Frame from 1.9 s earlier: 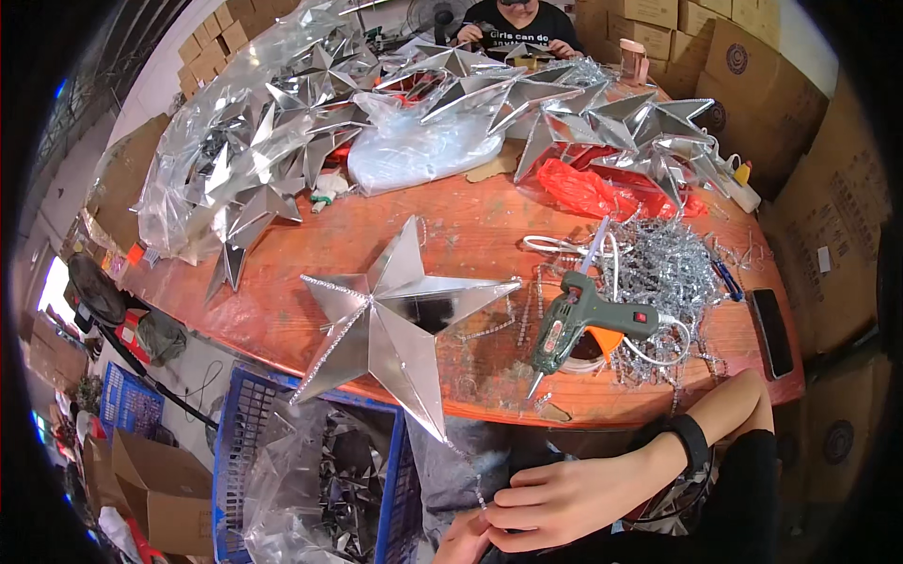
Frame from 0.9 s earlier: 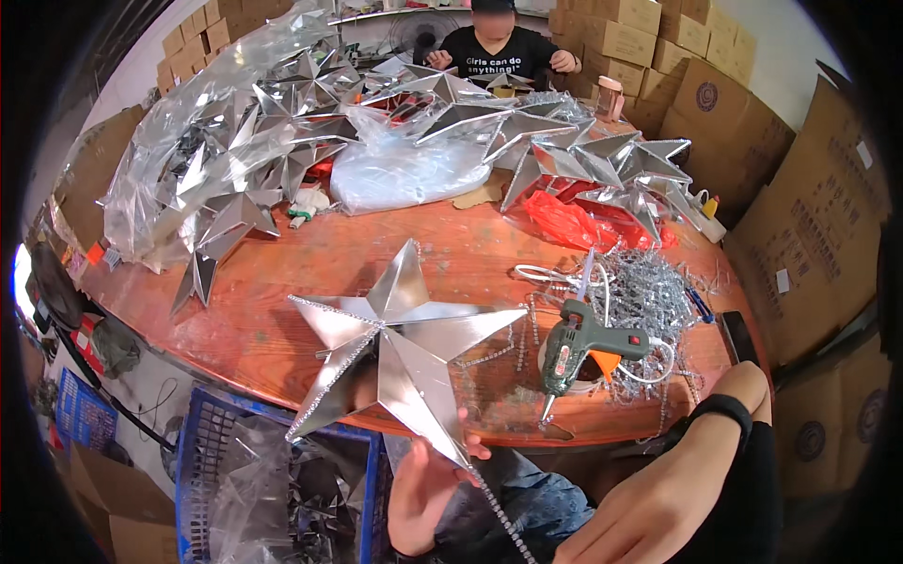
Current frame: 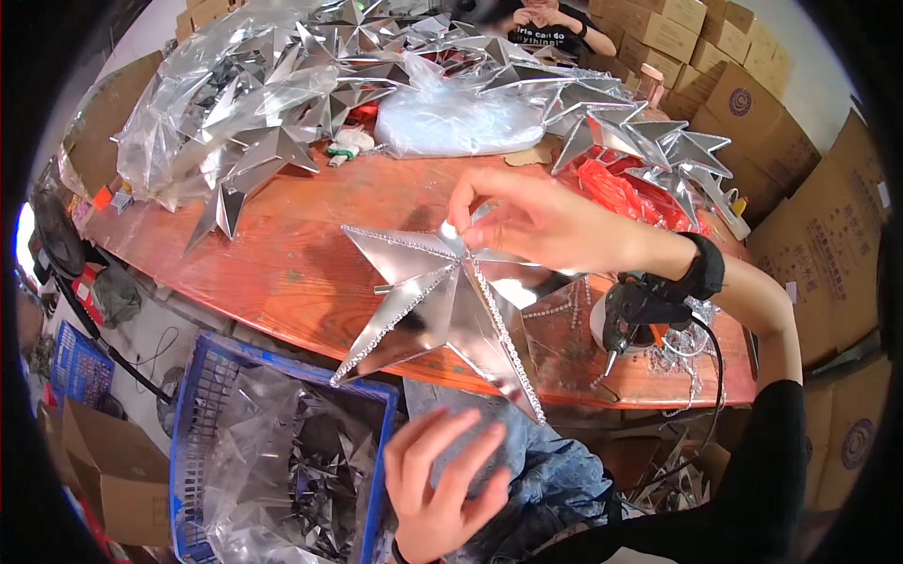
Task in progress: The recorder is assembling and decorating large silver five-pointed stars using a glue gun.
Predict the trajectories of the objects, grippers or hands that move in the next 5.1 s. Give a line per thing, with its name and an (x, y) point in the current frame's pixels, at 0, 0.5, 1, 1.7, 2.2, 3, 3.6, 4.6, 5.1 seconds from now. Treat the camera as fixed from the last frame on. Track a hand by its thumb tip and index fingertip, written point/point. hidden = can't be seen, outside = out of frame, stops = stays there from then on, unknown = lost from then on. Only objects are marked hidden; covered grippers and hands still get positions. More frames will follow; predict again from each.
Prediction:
dark green hot glue gun: (625, 310) (625, 310) (625, 310) (625, 310) (625, 310) (625, 310) (616, 307) (659, 285) (666, 288)
left hand: (504, 467)/(487, 428) (490, 372)/(475, 323) (488, 342)/(479, 300) (486, 334)/(478, 298) (485, 333)/(474, 301) (274, 560)/outside (411, 428)/(382, 409) (516, 375)/(448, 372) (460, 357)/(397, 344)
right hand: (470, 240)/(469, 232) (471, 257)/(469, 246) (473, 258)/(467, 246) (483, 249)/(471, 246) (480, 252)/(471, 252) (687, 295)/(685, 278) (646, 316)/(649, 287) (673, 329)/(670, 291) (681, 324)/(676, 297)

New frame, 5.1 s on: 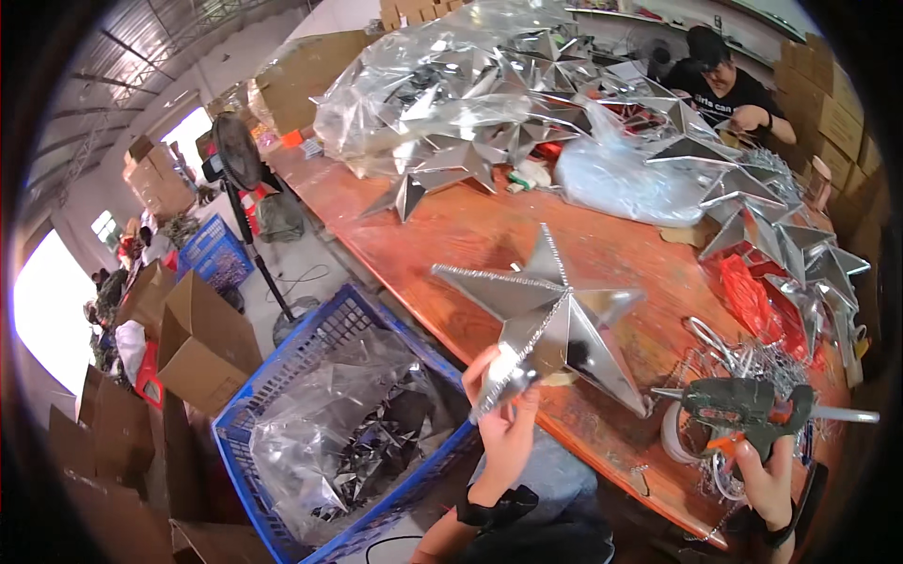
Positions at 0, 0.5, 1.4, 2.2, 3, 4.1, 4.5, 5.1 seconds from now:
large silver five-pointed star: (556, 310) (556, 321) (558, 324) stops
dark green hot glue gun: (744, 406) (733, 417) (705, 459) (654, 499) (680, 479) (663, 484) (671, 480) (667, 405)
left hand: (537, 387)/(493, 353) (475, 353)/(467, 319) (544, 489)/(550, 461) (514, 496)/(512, 463) (559, 505)/(572, 515) (557, 481)/(543, 450) (541, 489)/(546, 499) (538, 499)/(540, 498)
right hand: (737, 448)/(749, 419) (725, 468)/(741, 422) (685, 506)/(700, 454) (643, 527)/(658, 487) (662, 506)/(676, 471) (645, 518)/(666, 472) (653, 511)/(673, 469) (647, 443)/(669, 405)

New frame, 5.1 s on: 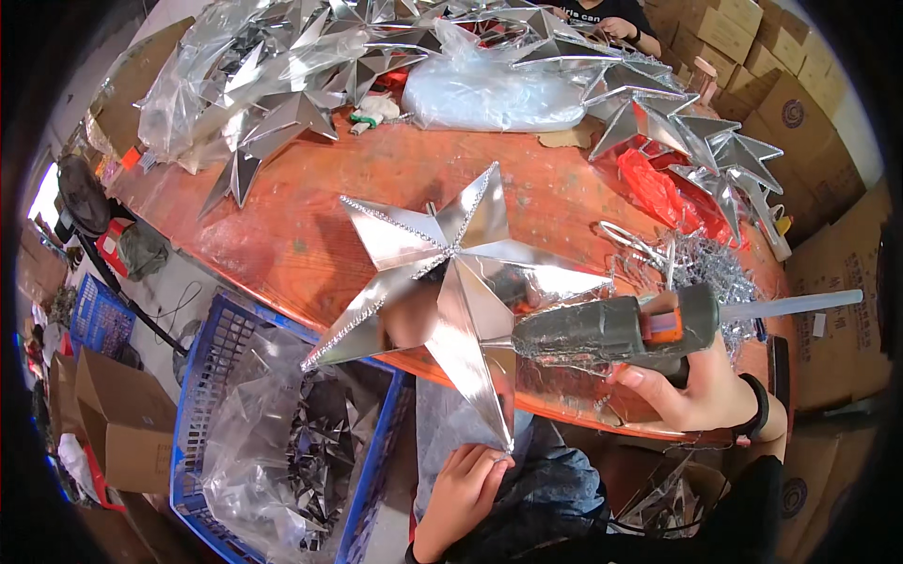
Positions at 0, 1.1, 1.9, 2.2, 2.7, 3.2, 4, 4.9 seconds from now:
dark green hot glue gun: (614, 330) (599, 251) (600, 259) (597, 266) (608, 294) (657, 321) (646, 318) (648, 320)
left hand: (503, 466)/(505, 463) (497, 451)/(501, 444) (494, 450)/(497, 444) (492, 449)/(498, 445) (491, 450)/(500, 444) (492, 462)/(494, 457) (501, 487)/(509, 493) (525, 488)/(552, 501)
right hand: (616, 386)/(626, 335) (595, 305)/(606, 260) (594, 312)/(604, 270) (595, 320)/(607, 280) (611, 362)/(625, 305) (673, 351)/(678, 323) (714, 331)/(719, 325) (596, 509)/(586, 499)

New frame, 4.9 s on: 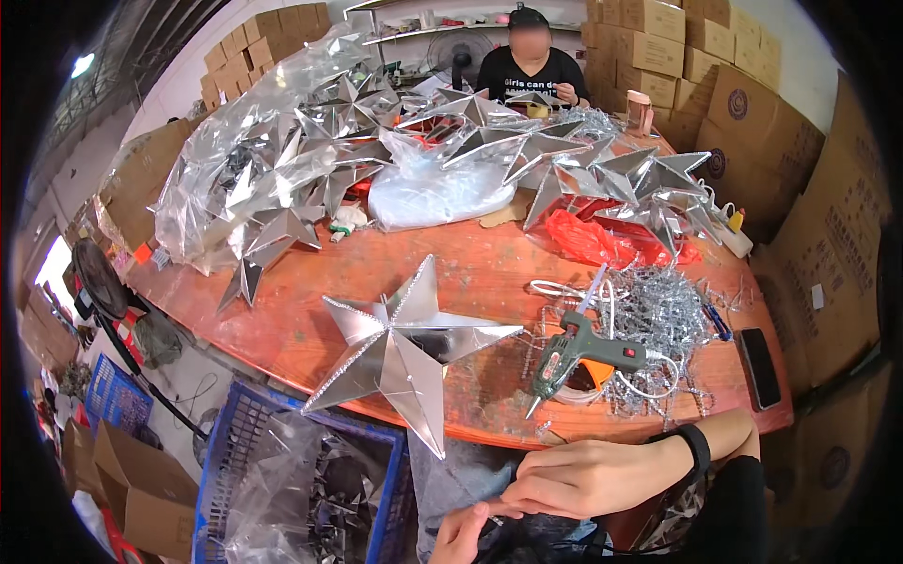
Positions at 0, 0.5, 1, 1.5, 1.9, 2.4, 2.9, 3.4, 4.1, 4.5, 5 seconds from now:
left hand: (486, 504)/(520, 518) (490, 515)/(500, 514) (484, 515)/(511, 513) (476, 496)/(500, 511) (471, 535)/(526, 533) (418, 448)/(463, 453) (361, 444)/(369, 427) (390, 390)/(393, 368) (407, 382)/(405, 363) (407, 382)/(405, 363) (384, 448)/(377, 432)
right hand: (536, 510)/(519, 499) (538, 523)/(537, 510) (533, 537)/(500, 532) (543, 518)/(510, 504) (569, 562)/(549, 559) (461, 355)/(471, 343) (402, 312)/(404, 308) (406, 328)/(401, 316) (406, 327)/(399, 315) (403, 319)/(400, 309) (506, 252)/(503, 256)

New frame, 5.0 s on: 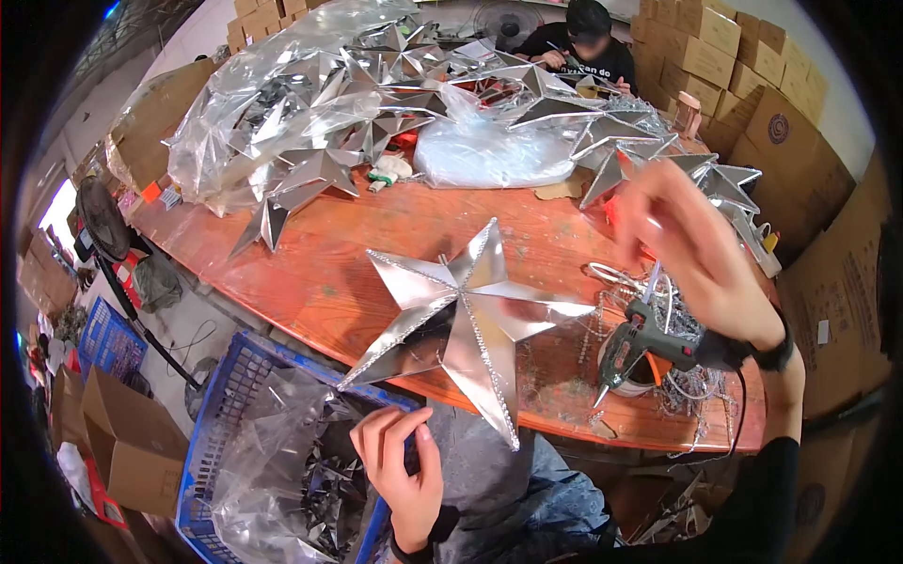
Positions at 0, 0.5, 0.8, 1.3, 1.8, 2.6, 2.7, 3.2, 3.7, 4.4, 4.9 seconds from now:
large silver five-pointed star: (463, 307) (469, 307) (454, 295) (464, 310) (463, 318) (483, 312) (484, 311) (482, 310) (484, 312) (497, 318) (506, 321)
dark green hot glue gun: (635, 345) (639, 346) (633, 349) (692, 344) (699, 357) (658, 421) (658, 423) (657, 418) (643, 337) (636, 341) (607, 269)
left hand: (432, 428)/(428, 411) (523, 408)/(464, 395) (441, 400)/(403, 383) (383, 374)/(370, 345) (391, 387)/(375, 357) (547, 481)/(554, 474) (550, 481)/(557, 476) (551, 480)/(558, 476) (520, 473)/(527, 468) (514, 459)/(520, 455) (520, 463)/(529, 450)
right hand: (639, 233)/(635, 237) (681, 316)/(694, 324) (662, 359)/(668, 335) (708, 386)/(716, 314) (708, 399)/(713, 348) (666, 459)/(659, 423) (666, 456)/(658, 424) (665, 453)/(655, 416) (645, 389)/(641, 335) (649, 385)/(643, 334) (621, 323)/(621, 290)

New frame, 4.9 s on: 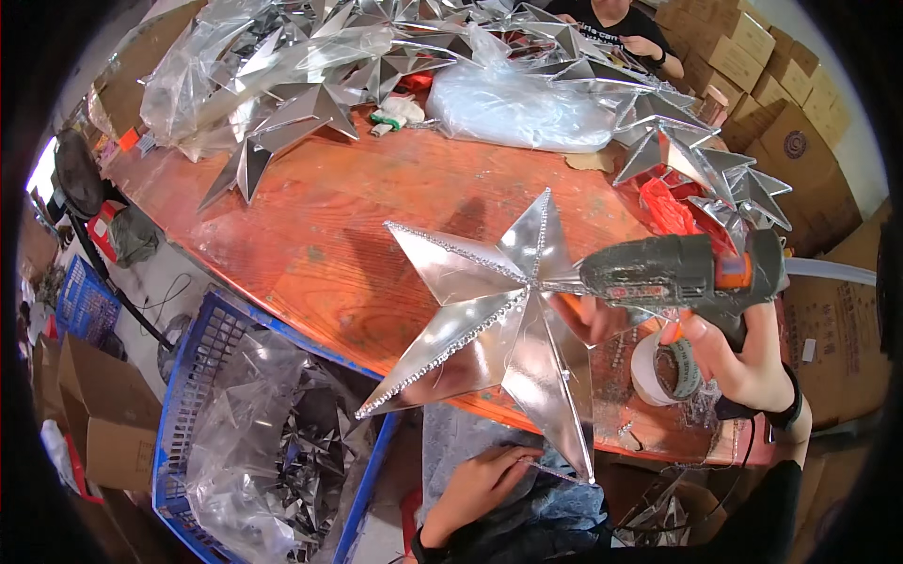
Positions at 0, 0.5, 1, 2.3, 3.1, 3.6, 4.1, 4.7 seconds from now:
dark green hot glue gun: (677, 274) (666, 276) (667, 287) (698, 356) (677, 347) (687, 347) stops
left hand: (525, 466)/(533, 451) (522, 465)/(530, 451) (521, 465)/(529, 451) (523, 493)/(525, 455) (543, 482)/(551, 485) (538, 479)/(544, 478) (551, 495)/(554, 493) (545, 488)/(541, 498)
right hand: (681, 338)/(680, 298) (674, 335)/(674, 295) (671, 349)/(676, 316) (705, 385)/(700, 358) (686, 388)/(692, 355) (720, 367)/(731, 349) (702, 475)/(695, 467) (655, 514)/(657, 494)

